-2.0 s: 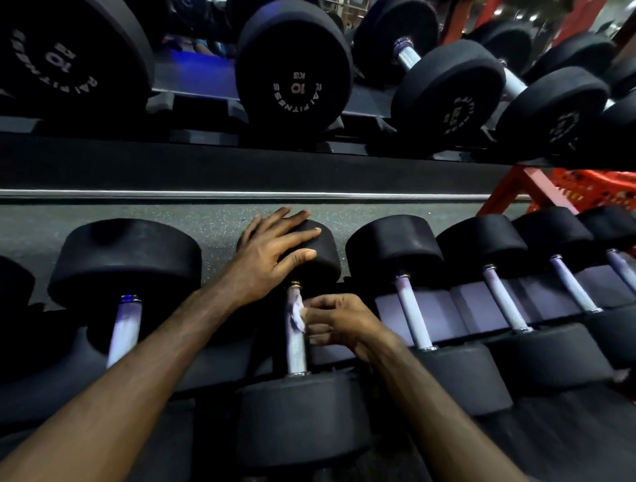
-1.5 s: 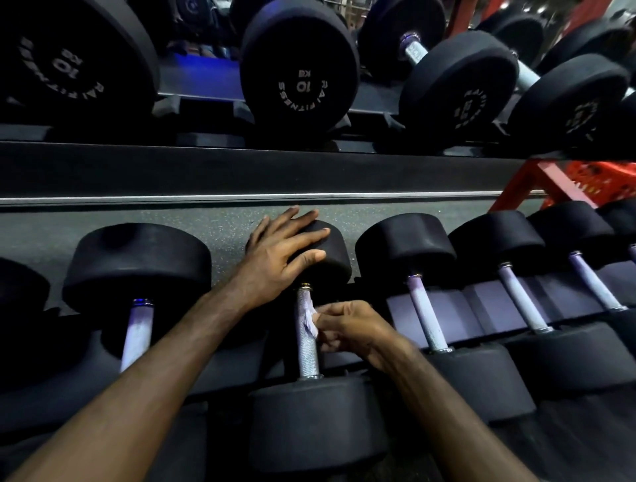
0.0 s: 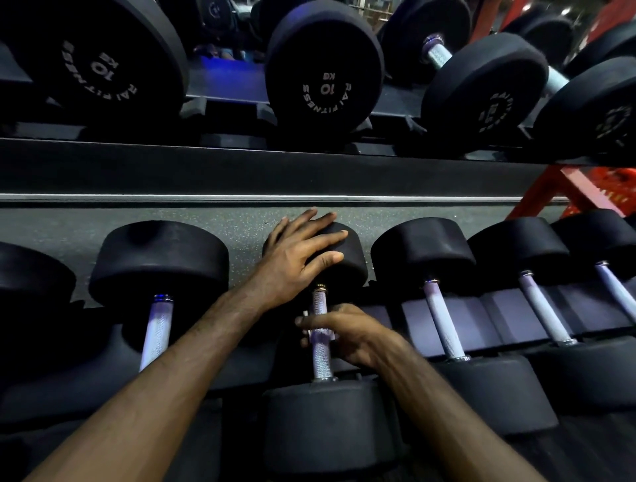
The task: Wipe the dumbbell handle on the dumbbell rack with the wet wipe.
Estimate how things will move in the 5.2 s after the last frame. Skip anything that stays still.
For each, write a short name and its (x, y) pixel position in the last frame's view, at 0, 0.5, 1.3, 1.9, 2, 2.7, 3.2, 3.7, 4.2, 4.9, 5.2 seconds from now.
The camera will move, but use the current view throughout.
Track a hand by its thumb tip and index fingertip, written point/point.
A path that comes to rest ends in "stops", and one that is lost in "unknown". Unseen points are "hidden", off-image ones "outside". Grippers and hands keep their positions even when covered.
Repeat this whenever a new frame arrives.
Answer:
white wet wipe: (320, 332) (325, 330) (312, 349) (308, 342) (309, 326) (297, 318) (144, 354) (157, 352) (174, 331) (155, 337) (174, 323)
left hand: (336, 252)/(344, 230) (337, 253)/(343, 230) (337, 251)/(343, 230) (333, 250)/(341, 230) (333, 248)/(342, 229) (199, 234)/(205, 219) (184, 242)/(188, 217) stops
right hand: (295, 330)/(301, 327) (304, 320)/(304, 321) (310, 351)/(334, 341) (309, 354)/(308, 345) (311, 337)/(313, 330) (298, 325)/(291, 314) (156, 356)/(157, 351) (166, 357)/(164, 352) (175, 339)/(155, 337) (166, 355)/(136, 349) (176, 329)/(171, 322)

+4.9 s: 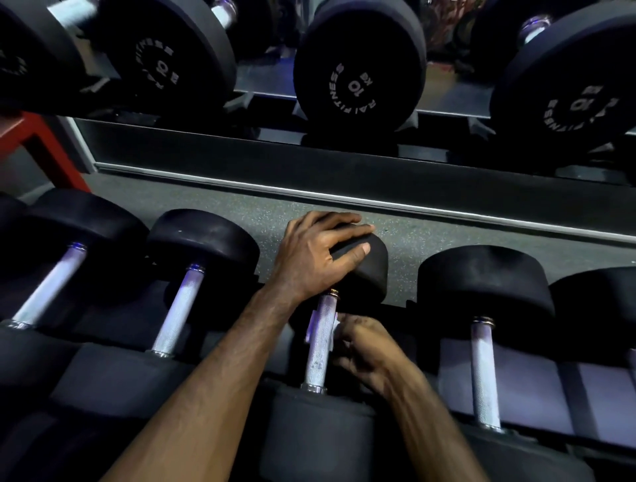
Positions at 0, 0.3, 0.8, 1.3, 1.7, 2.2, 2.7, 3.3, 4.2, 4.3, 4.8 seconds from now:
white wet wipe: (322, 327) (334, 317) (316, 353) (312, 322) hidden hidden hidden (310, 317) (320, 322) (317, 347) (318, 334)
right hand: (327, 346)/(308, 333) (335, 324)/(332, 316) (318, 362)/(327, 361) (329, 347)/(306, 334) (324, 364)/(302, 352) (315, 371)/(303, 364) (314, 338)/(312, 334) (331, 334)/(314, 318) (310, 314)/(306, 317) (306, 338)/(303, 343) (309, 330)/(305, 328)

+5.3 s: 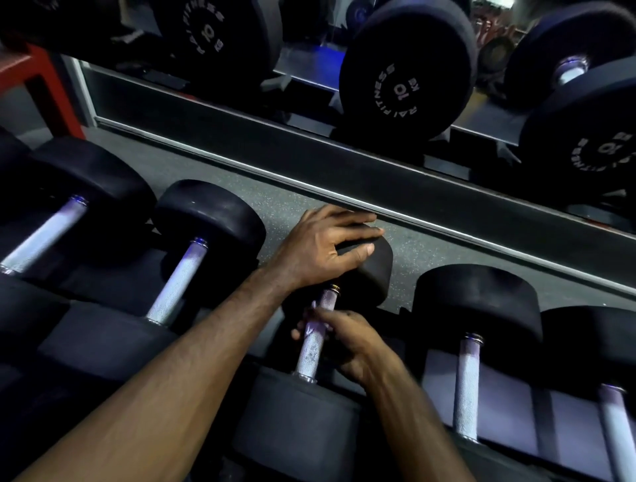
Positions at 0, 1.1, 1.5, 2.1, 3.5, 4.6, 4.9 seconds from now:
white wet wipe: (315, 322) (324, 318) (318, 329) (315, 338) hidden (365, 313) (301, 285)
left hand: (368, 244)/(377, 226) (368, 243)/(377, 227) (368, 244)/(377, 227) (369, 244)/(378, 228) (368, 242)/(377, 227) (333, 230)/(344, 208) (207, 181)/(227, 179)
right hand: (302, 321)/(301, 319) (324, 314)/(328, 321) (313, 319)/(331, 335) (307, 320)/(329, 339) (323, 333)/(299, 314) (375, 316)/(358, 295) (314, 291)/(296, 270)

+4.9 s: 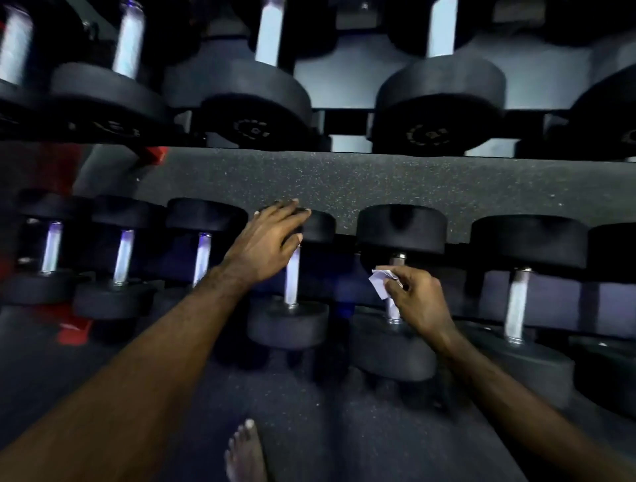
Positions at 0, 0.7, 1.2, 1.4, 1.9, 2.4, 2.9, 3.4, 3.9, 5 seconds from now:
white wet wipe: (383, 282) (297, 286) (306, 266) (299, 280) (293, 274) (306, 264) (296, 266) (282, 278) (280, 277) hidden
left hand: (299, 234)/(305, 212) (275, 231)/(286, 206) stops
right hand: (393, 285)/(376, 271) (304, 296)/(289, 290) (302, 271)/(294, 265) (306, 288)/(289, 278) (301, 279)/(290, 271) (303, 268)/(303, 262) (291, 268)/(302, 264) (283, 285)/(285, 275) (295, 285)/(282, 272) (280, 275)/(290, 275)

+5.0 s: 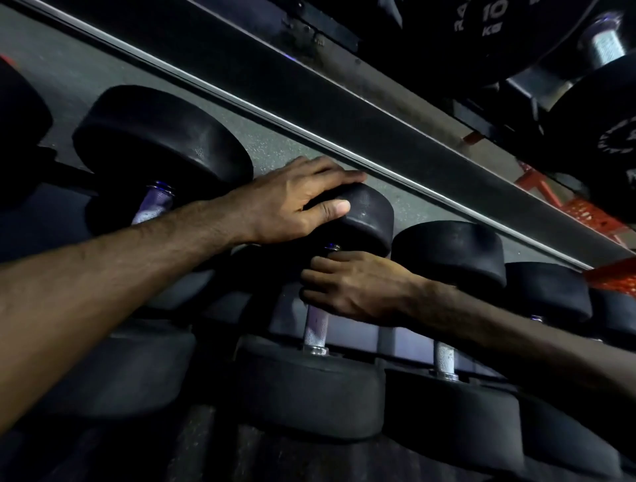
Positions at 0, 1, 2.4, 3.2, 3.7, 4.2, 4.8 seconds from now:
white wet wipe: hidden (309, 294) (317, 317) (332, 320) (340, 273) (314, 314) (297, 244)
left hand: (344, 205)/(358, 174) (344, 206)/(358, 177) (342, 206)/(357, 176) (340, 205)/(357, 175) (340, 205)/(359, 175) (338, 206)/(358, 175) (273, 158)/(283, 151)
right hand: (312, 290)/(317, 296) (296, 303)/(298, 300) (312, 311)/(305, 314) (332, 329)/(326, 335) (340, 279)/(331, 281) (313, 313)/(313, 323) (311, 242)/(312, 262)

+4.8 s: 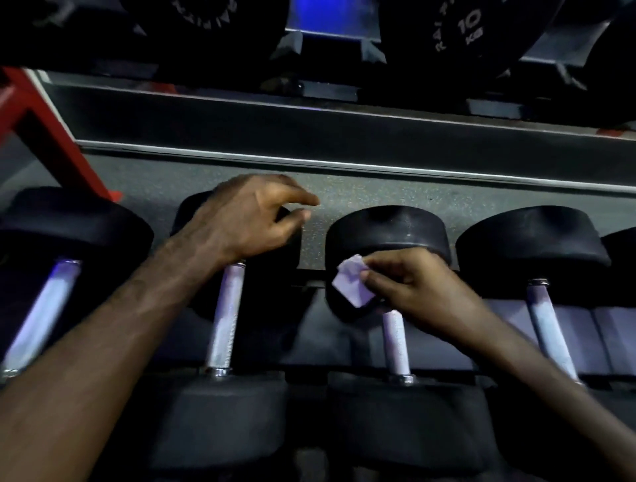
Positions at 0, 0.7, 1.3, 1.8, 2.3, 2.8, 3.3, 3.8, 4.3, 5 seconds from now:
white wet wipe: (353, 280) (235, 286) (216, 322) (226, 293) (238, 324) (245, 291) (238, 331) (225, 293) (215, 316) (209, 325)
left hand: (311, 213)/(319, 201) (271, 203)/(272, 195) (265, 203)/(268, 194) stops
right hand: (365, 275)/(371, 293) (248, 304)/(233, 297) (239, 334)/(216, 321) (243, 310)/(225, 294) (246, 332)/(224, 330) (241, 298)/(235, 290) (242, 342)/(225, 341) (204, 300)/(210, 291) (200, 333)/(206, 336) (199, 341)/(202, 332)

